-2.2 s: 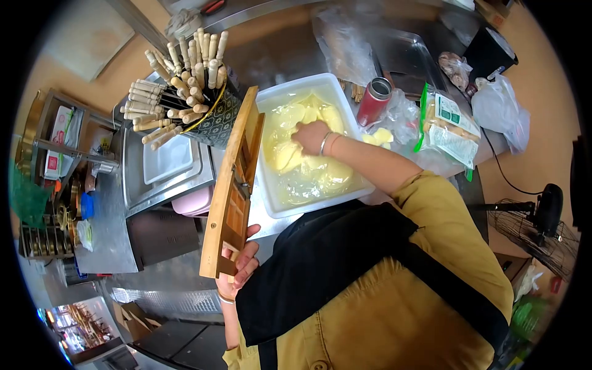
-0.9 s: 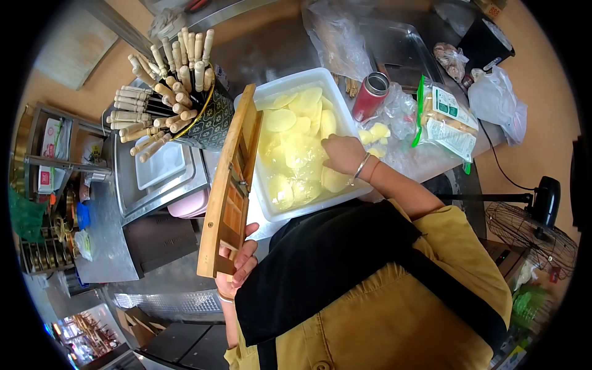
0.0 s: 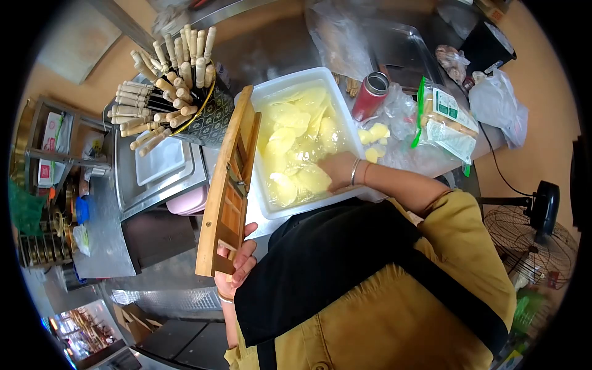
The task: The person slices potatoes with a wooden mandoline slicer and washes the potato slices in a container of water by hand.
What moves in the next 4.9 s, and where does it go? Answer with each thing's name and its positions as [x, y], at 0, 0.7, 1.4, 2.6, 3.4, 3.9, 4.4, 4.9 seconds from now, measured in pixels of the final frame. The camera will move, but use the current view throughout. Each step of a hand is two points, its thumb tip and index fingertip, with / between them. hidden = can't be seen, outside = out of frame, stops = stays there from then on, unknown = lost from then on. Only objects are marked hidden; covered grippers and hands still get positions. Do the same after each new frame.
wooden mandoline slicer: [229, 183] [227, 183] [231, 175] [239, 171] [231, 179] [230, 180] [225, 177] [221, 174]
small round potato piece: hidden hidden [303, 117] [385, 131] hidden hidden hidden hidden
left hand: [220, 241]/[254, 226] [221, 241]/[253, 227] [223, 235]/[256, 222] [228, 228]/[260, 219] [223, 238]/[256, 227] [221, 239]/[256, 226] [217, 234]/[250, 222] [215, 233]/[249, 218]
right hand: [333, 194]/[325, 174] [302, 105]/[303, 96] [304, 115]/[307, 115] [333, 157]/[325, 136] [277, 128]/[275, 106] [318, 154]/[310, 147] [315, 148]/[311, 140] [275, 154]/[270, 143]

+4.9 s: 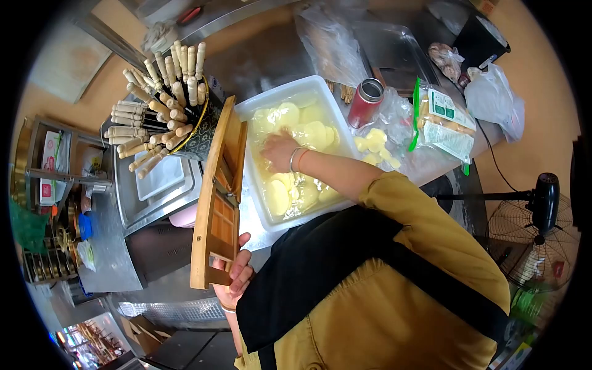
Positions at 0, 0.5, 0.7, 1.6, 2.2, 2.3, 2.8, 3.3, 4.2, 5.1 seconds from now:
wooden mandoline slicer: [218, 192] [223, 195] [227, 194] [222, 201] [223, 196] [223, 196] [218, 199] [229, 191] [231, 192] [226, 196]
left hand: [216, 250]/[248, 235] [218, 255]/[253, 238] [220, 255]/[254, 238] [219, 263]/[251, 242] [221, 255]/[252, 238] [222, 256]/[253, 239] [217, 259]/[249, 242] [223, 247]/[256, 234] stops
right hand: [273, 167]/[267, 155] [307, 158]/[313, 153] [308, 182]/[306, 178] [275, 124]/[274, 117] [299, 129]/[297, 128] [299, 110]/[296, 108] [272, 138]/[262, 122] [284, 125]/[286, 120] [291, 106]/[291, 95] [286, 132]/[285, 118]

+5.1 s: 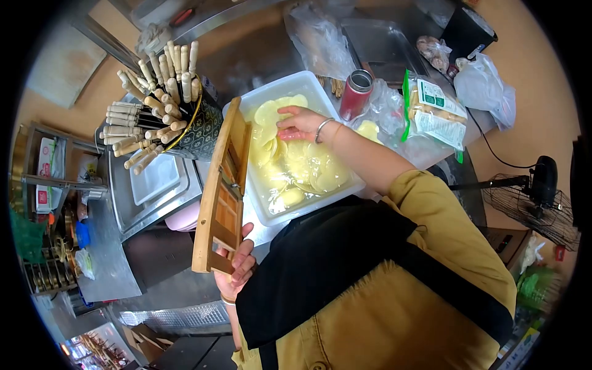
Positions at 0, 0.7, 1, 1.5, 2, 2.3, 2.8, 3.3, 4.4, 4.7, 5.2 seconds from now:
right hand: [279, 125]/[278, 113] [306, 165]/[308, 152] [296, 135]/[299, 132] [299, 104]/[302, 95] [307, 166]/[293, 153] [297, 125]/[296, 124] [303, 172]/[292, 164] [298, 138]/[292, 126] [302, 121]/[295, 115] [273, 139]/[263, 133] [278, 114]/[277, 117]

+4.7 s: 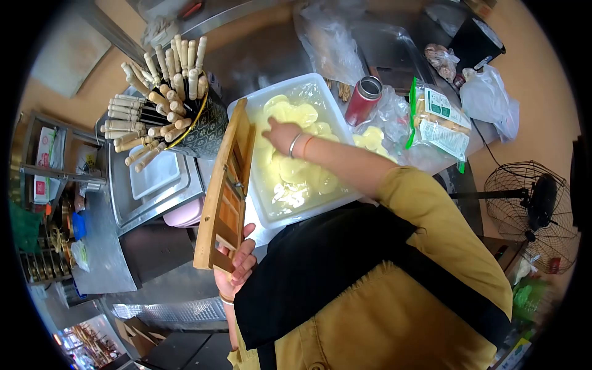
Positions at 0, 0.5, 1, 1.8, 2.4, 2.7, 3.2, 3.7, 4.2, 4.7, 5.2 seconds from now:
wooden mandoline slicer: [226, 186] [227, 187] [233, 177] [221, 190] [229, 186] stops
small potato scrap: hidden [283, 121] [374, 136] hidden hidden hidden hidden hidden hidden hidden hidden
left hand: [219, 240]/[252, 227] [222, 243]/[254, 229] [224, 231]/[258, 219] [219, 253]/[250, 236] [223, 245]/[256, 231] stops
right hand: [278, 141]/[268, 134] [285, 116]/[284, 119] [372, 134]/[372, 132] [287, 111]/[289, 107] [286, 103]/[281, 93] [300, 134]/[298, 120] [299, 125]/[299, 121] [279, 123]/[280, 121] [271, 112]/[270, 114] [285, 133]/[281, 130] [289, 147]/[282, 138]

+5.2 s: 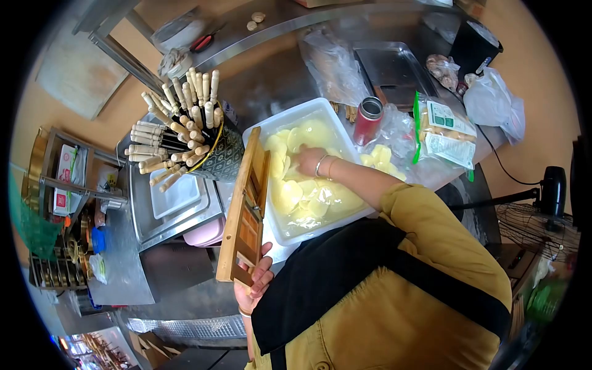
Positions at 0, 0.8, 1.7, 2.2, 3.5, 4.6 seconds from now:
right hand: [301, 169]/[295, 161] [317, 165]/[314, 162] [319, 216]/[330, 207] [307, 175]/[311, 182] [335, 209]/[334, 191] [296, 179]/[296, 191]

